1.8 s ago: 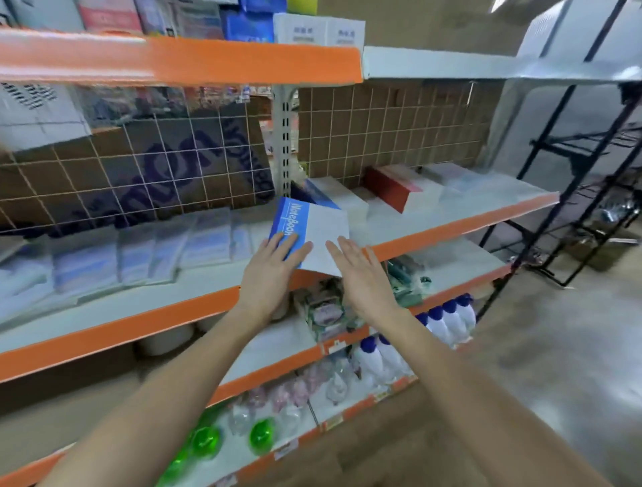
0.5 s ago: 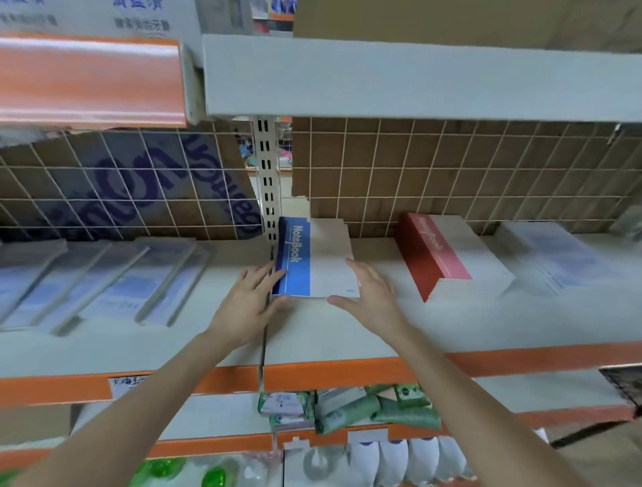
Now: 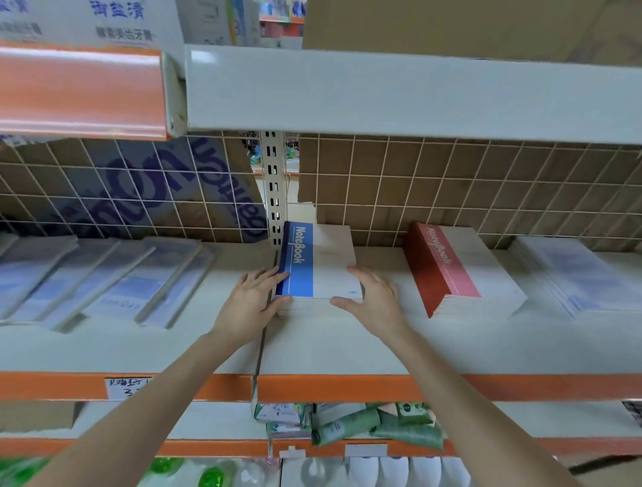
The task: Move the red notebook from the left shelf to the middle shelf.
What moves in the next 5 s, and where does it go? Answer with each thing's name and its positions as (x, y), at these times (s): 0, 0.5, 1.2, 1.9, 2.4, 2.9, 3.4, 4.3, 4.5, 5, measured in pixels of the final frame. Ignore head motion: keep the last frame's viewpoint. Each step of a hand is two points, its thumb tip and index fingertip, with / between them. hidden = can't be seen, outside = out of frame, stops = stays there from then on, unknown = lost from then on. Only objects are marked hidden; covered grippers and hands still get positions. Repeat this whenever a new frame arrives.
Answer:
blue and white notebook: hidden hidden outside outside outside outside outside (234, 352) (269, 319) (315, 276)
left hand: (289, 293)/(286, 266) (285, 301)/(277, 264) outside outside outside outside outside (169, 402)/(193, 390) (201, 354)/(245, 344) (279, 318)/(282, 302)
right hand: (331, 294)/(347, 264) (326, 303)/(344, 257) (20, 378)/(38, 309) outside outside outside outside (258, 442)/(244, 369) (294, 380)/(284, 324) (331, 317)/(331, 279)

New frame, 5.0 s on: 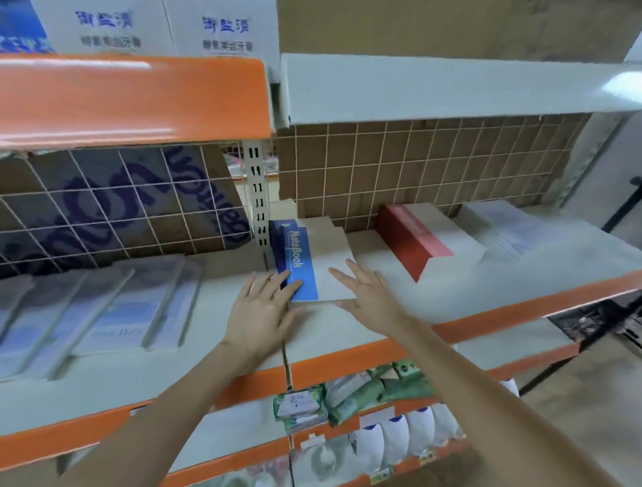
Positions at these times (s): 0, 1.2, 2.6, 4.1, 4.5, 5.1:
blue and white notebook: (317, 264) (313, 250) hidden hidden hidden (311, 250)
left hand: (298, 307)/(292, 294) (307, 295)/(279, 262) outside outside outside outside
right hand: (339, 298)/(331, 265) (337, 289)/(331, 241) outside outside outside outside

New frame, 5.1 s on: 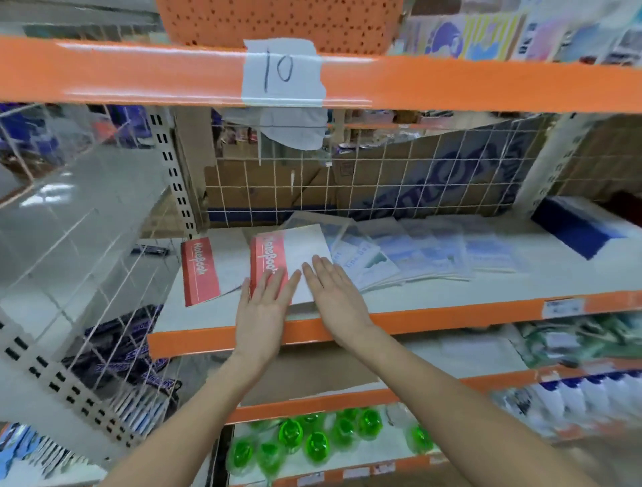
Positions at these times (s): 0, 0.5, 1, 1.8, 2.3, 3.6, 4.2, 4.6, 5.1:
red and white notebook: (292, 263) (639, 271) outside outside outside outside outside stops
left hand: (279, 297)/(294, 259) (605, 311)/(637, 281) outside outside outside outside outside outside/(635, 309) (522, 389)/(490, 365)
right hand: (324, 287)/(307, 252) outside outside outside outside outside outside outside (526, 349)/(498, 302)

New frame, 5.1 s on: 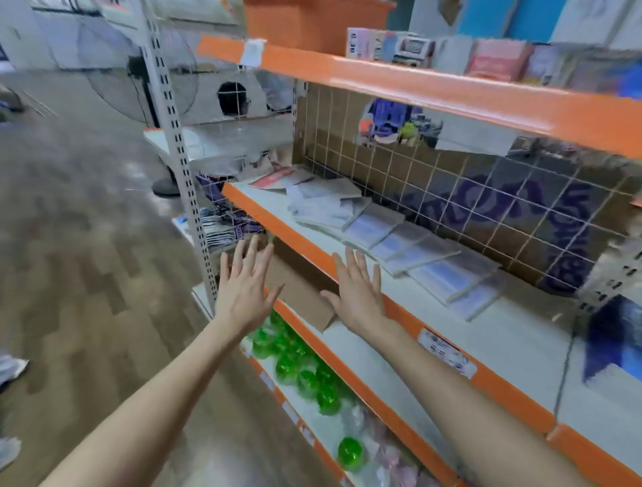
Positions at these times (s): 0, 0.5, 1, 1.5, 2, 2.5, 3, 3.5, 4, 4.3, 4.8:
red and white notebook: (281, 178) (281, 178) (281, 178) (279, 170) (279, 175) (296, 157) (481, 291) outside outside outside outside
left hand: (281, 280)/(268, 241) (248, 209)/(236, 186) (265, 191)/(261, 173) (274, 189)/(278, 172) (262, 185)/(278, 173) (274, 170)/(293, 154) (422, 298)/(455, 298) outside outside outside outside
right hand: (324, 287)/(336, 250) (279, 209)/(285, 184) (277, 196)/(280, 171) (279, 188)/(284, 171) (282, 189)/(285, 174) (299, 186)/(304, 160) (475, 346)/(502, 306) outside outside outside outside

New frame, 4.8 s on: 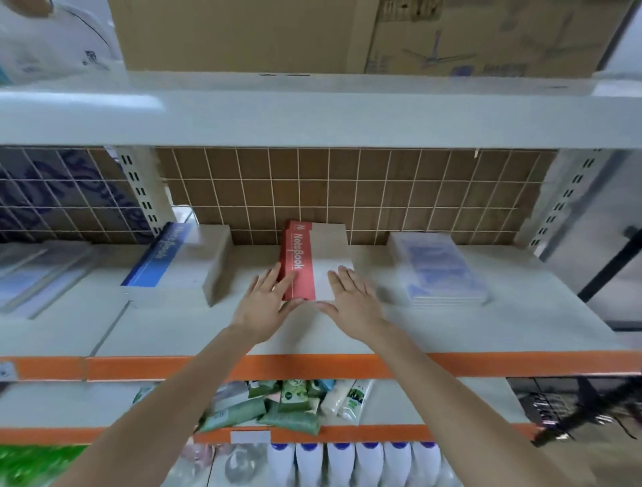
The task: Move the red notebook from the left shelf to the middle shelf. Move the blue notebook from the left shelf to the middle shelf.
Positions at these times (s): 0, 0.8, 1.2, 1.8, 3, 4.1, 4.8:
left hand: (301, 296)/(293, 264) (295, 281)/(287, 252) (295, 284)/(287, 253) (290, 287)/(273, 247) outside outside outside
right hand: (316, 298)/(331, 267) (324, 283)/(344, 256) (325, 283)/(345, 258) (320, 284)/(344, 244) outside outside outside

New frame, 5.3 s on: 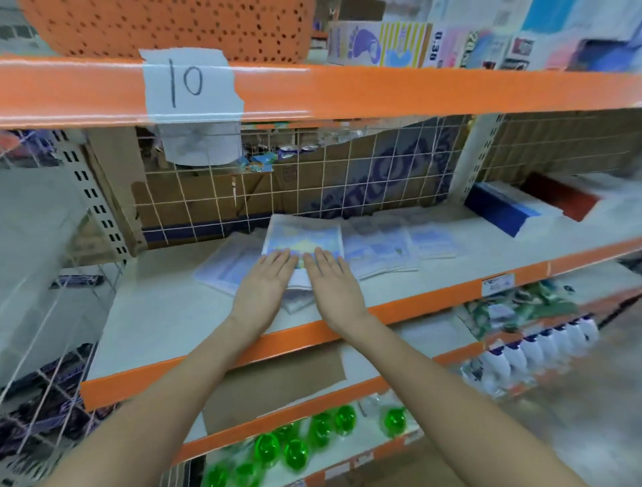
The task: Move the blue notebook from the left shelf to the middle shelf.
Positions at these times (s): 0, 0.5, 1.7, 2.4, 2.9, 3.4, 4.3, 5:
notebook with starry blue cover: (303, 248) (526, 239) outside outside outside outside outside outside
left hand: (273, 289)/(288, 259) (508, 272)/(505, 256) outside outside outside/(630, 189) (641, 201)/(626, 187) (641, 210)/(627, 190) (629, 221)/(613, 200)
right hand: (321, 278)/(309, 244) (538, 276)/(536, 238) outside outside outside/(631, 186) outside/(627, 185) outside (633, 225)/(618, 192)

